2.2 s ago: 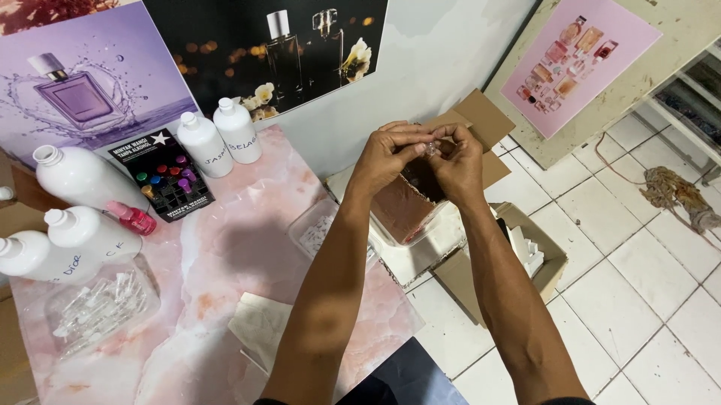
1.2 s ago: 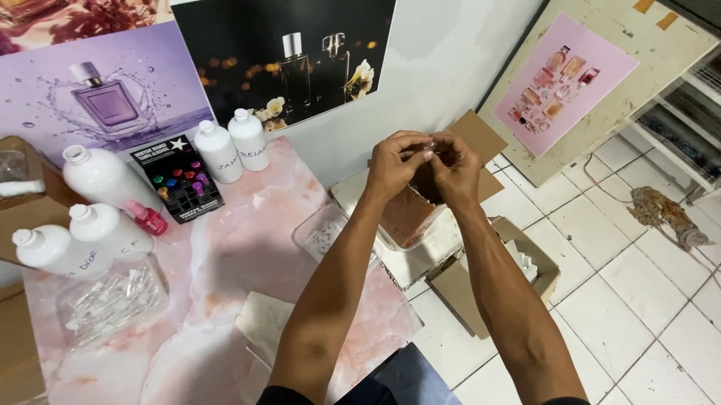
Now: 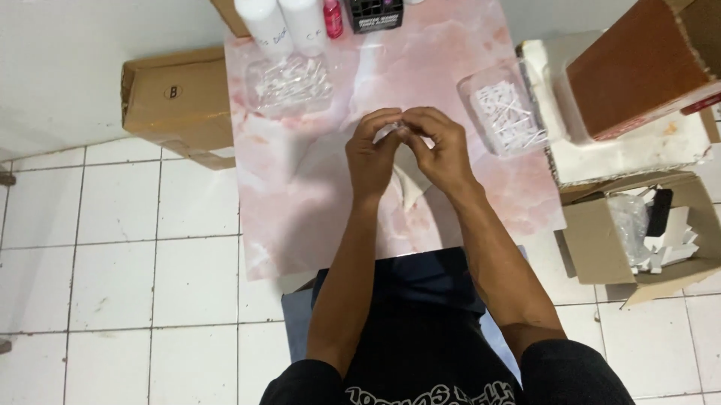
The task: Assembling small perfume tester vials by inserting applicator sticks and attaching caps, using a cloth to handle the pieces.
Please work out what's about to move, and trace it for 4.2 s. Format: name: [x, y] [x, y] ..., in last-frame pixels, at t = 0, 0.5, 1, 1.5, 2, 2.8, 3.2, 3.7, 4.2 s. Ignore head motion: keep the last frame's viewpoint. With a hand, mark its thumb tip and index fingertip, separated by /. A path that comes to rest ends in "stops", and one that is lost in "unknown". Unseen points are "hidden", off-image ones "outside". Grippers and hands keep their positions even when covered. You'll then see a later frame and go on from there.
small clear glass vial: [399, 126] [362, 168] [363, 160] hidden hidden hidden hidden [417, 143] [420, 152]
cream cloth: [410, 180] [410, 180] [407, 160] [402, 134] [401, 151] [425, 152] [434, 148] [443, 145] [429, 168]
left hand: [404, 128]/[400, 115] [368, 167]/[363, 161] [362, 161]/[365, 154] [389, 132]/[404, 140] [392, 134]/[387, 140] [402, 140]/[396, 150] [424, 129]/[415, 146] [423, 143]/[417, 132] [425, 152]/[423, 143]
right hand: [401, 130]/[399, 118] [386, 189]/[394, 175] [412, 145]/[413, 148] [400, 142]/[404, 138] [416, 151]/[412, 148] [451, 149]/[449, 140] [439, 154]/[436, 147] [444, 142]/[443, 158] [427, 151]/[428, 152]

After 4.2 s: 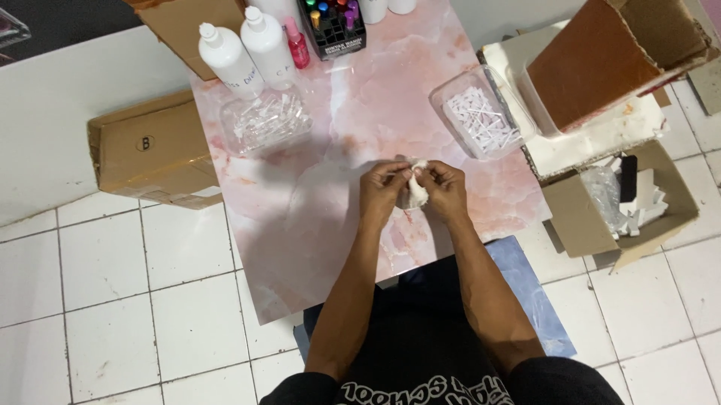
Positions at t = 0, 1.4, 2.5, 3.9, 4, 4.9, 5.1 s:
cream cloth: [417, 185] [417, 188] [402, 173] [379, 158] [375, 164] [400, 167] [406, 174]
left hand: [410, 170]/[407, 162] [413, 175]/[412, 166] [401, 167]/[404, 163] [382, 153]/[378, 141] [382, 156]/[377, 144] [400, 178]/[395, 168] [409, 185]/[403, 173]
right hand: [412, 170]/[414, 170] [420, 167]/[419, 161] [409, 173]/[407, 160] [378, 151]/[372, 144] [369, 152]/[366, 145] [408, 177]/[404, 173] [419, 179]/[411, 176]

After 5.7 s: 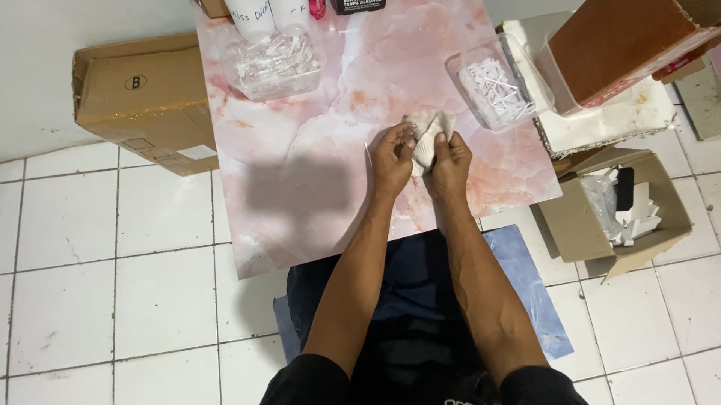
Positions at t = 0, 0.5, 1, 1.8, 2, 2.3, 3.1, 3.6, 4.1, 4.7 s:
left hand: [412, 141]/[410, 122] [405, 137]/[413, 122] [407, 136]/[408, 120] [413, 138]/[419, 125] [417, 145]/[422, 130] [409, 138]/[412, 129] [420, 144]/[419, 133] [418, 139]/[414, 131] [421, 139]/[411, 125] [421, 137]/[415, 125]
right hand: [438, 133]/[431, 134] [422, 150]/[443, 116] [442, 135]/[447, 133] [418, 137]/[425, 130] [427, 133]/[429, 134] [428, 134]/[428, 134] [434, 126]/[445, 128] [443, 125]/[432, 125] [428, 138]/[430, 130] [448, 134]/[448, 129]

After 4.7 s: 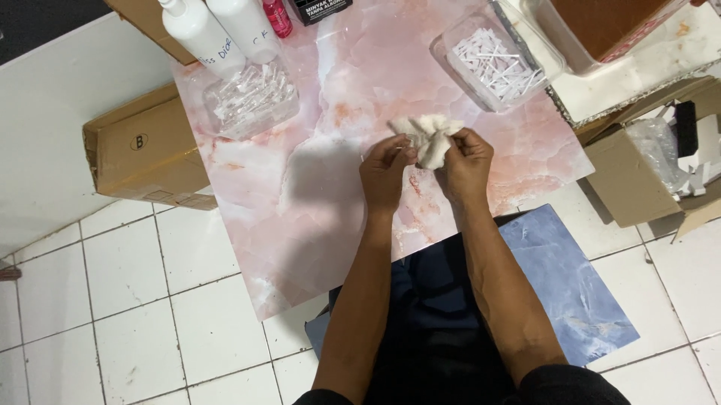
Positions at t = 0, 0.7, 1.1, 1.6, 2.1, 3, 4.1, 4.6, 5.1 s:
cream cloth: [431, 138] [417, 153] [425, 157] [432, 161] [428, 156] [429, 157] [437, 158] stops
left hand: [410, 147]/[402, 135] [403, 152]/[404, 139] [411, 143]/[413, 139] [397, 140]/[404, 163] [414, 146]/[412, 137] [413, 147]/[407, 135] [419, 154]/[417, 144] [418, 148]/[418, 148] [412, 145]/[414, 141]
right hand: [441, 136]/[438, 132] [419, 155]/[416, 145] [424, 144]/[411, 142] [427, 155]/[418, 149] [423, 149]/[421, 138] [429, 149]/[431, 140] [416, 159]/[422, 153] [422, 157]/[430, 152] [418, 162]/[430, 149]

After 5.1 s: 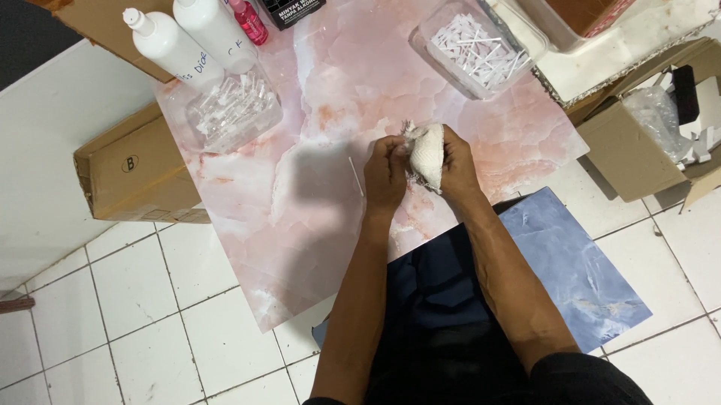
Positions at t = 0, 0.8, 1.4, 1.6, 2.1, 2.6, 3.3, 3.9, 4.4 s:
right hand: [404, 161]/[415, 147] [411, 146]/[405, 146] [401, 162]/[404, 144] [408, 163]/[411, 149] [405, 168]/[407, 153] [403, 161]/[404, 146] [398, 154]/[397, 138] [413, 146]/[411, 130] [410, 144]/[406, 127]

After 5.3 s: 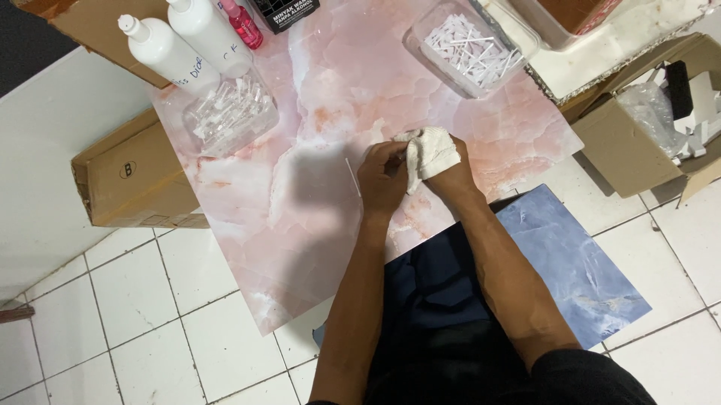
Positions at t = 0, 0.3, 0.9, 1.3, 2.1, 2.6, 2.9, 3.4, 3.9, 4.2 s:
small clear glass vial: hidden hidden [399, 153] [377, 151] [332, 147] [354, 139] [362, 144] [371, 152] stops
cream cloth: [430, 154] [433, 157] [427, 159] [427, 161] [393, 111] stops
white applicator stick: [351, 174] [351, 174] [351, 174] [351, 174] [371, 154] [380, 143] [382, 146] [380, 155] stops
left hand: [408, 154]/[406, 143] [405, 156]/[401, 144] [402, 153]/[401, 139] [407, 158]/[407, 145] [342, 144]/[326, 141] [353, 143]/[348, 132] [359, 147]/[360, 133] [373, 155]/[366, 135] [369, 150]/[371, 150] [374, 155]/[369, 146]
right hand: [404, 142]/[399, 126] [409, 138]/[403, 122] [405, 137]/[398, 120] [404, 137]/[397, 121] [379, 154]/[377, 150] [404, 140]/[406, 145] [404, 144]/[401, 150] [396, 150]/[392, 153] stops

